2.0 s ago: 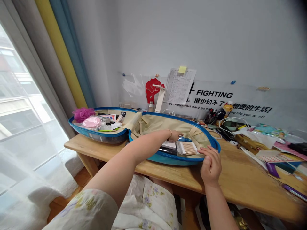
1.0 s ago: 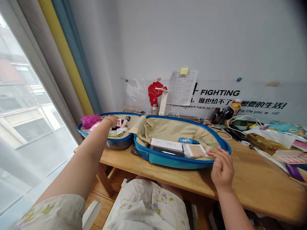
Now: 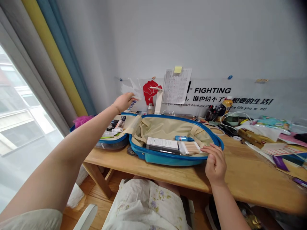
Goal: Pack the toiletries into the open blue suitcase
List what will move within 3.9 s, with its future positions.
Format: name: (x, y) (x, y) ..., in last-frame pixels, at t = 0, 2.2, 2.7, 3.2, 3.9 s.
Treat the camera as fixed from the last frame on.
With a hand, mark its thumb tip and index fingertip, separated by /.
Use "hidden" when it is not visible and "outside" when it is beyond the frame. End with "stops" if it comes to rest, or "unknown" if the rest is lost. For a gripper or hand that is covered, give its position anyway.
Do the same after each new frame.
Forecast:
white and red toothpaste tube: (133, 98) (182, 134) stops
left hand: (133, 99)/(134, 97) (187, 136)/(185, 136) outside/(194, 223) (175, 196)/(180, 189) (105, 129)/(101, 125)

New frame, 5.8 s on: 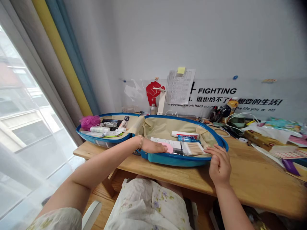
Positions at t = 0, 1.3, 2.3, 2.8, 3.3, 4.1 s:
slim white spray bottle: (100, 130) (107, 124) (162, 135) stops

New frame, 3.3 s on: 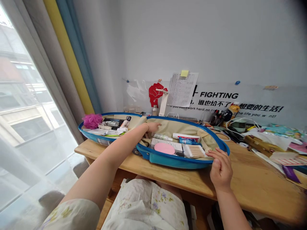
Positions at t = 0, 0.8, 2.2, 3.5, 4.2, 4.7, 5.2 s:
clear bottle with pale label: (112, 132) (114, 128) (164, 132) (163, 135) (161, 133) stops
small white tube: (122, 130) (122, 130) (122, 130) (122, 130) (122, 130) (123, 130) (152, 118)
left hand: (162, 128)/(161, 125) (118, 126)/(117, 122) (166, 136)/(167, 131) (163, 137)/(162, 135) unknown

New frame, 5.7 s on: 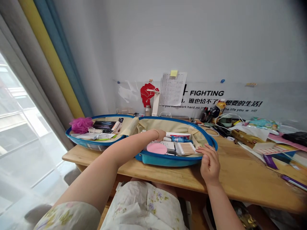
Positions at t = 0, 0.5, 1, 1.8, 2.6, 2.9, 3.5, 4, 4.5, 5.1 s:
small white tube: (155, 129) (166, 139) stops
small clear plastic container: hidden hidden hidden (93, 136) (135, 120) (146, 133) (144, 133) (144, 133) (144, 133) hidden
beige bottle with white cap: (116, 126) (116, 126) (116, 126) (116, 126) (116, 126) (116, 126) (116, 126) (115, 125) (138, 115) (145, 123)

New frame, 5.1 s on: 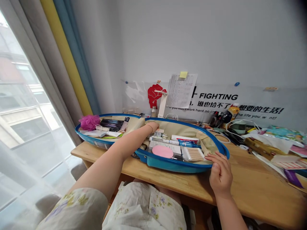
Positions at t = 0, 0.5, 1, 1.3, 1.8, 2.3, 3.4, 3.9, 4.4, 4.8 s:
beige bottle with white cap: (152, 124) (158, 131) stops
white squeeze tube: (113, 134) (113, 134) (113, 134) (115, 134) (152, 125) (158, 136) stops
small tube with dark cap: hidden hidden hidden hidden hidden (103, 129) (104, 130) (111, 118) (158, 125) (156, 132)

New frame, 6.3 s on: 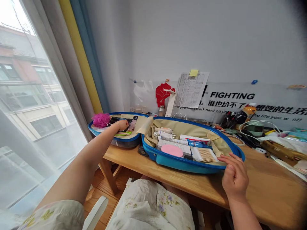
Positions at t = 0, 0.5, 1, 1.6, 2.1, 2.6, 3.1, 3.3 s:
thin cosmetic stick: (126, 129) (175, 136) (177, 139) hidden hidden hidden hidden hidden
slim pink cosmetic stick: (132, 125) (132, 125) (132, 125) hidden hidden (149, 111) (182, 139) (181, 140)
left hand: (131, 126)/(130, 124) (173, 136)/(175, 137) (176, 139)/(179, 140) (143, 117)/(143, 116) unknown

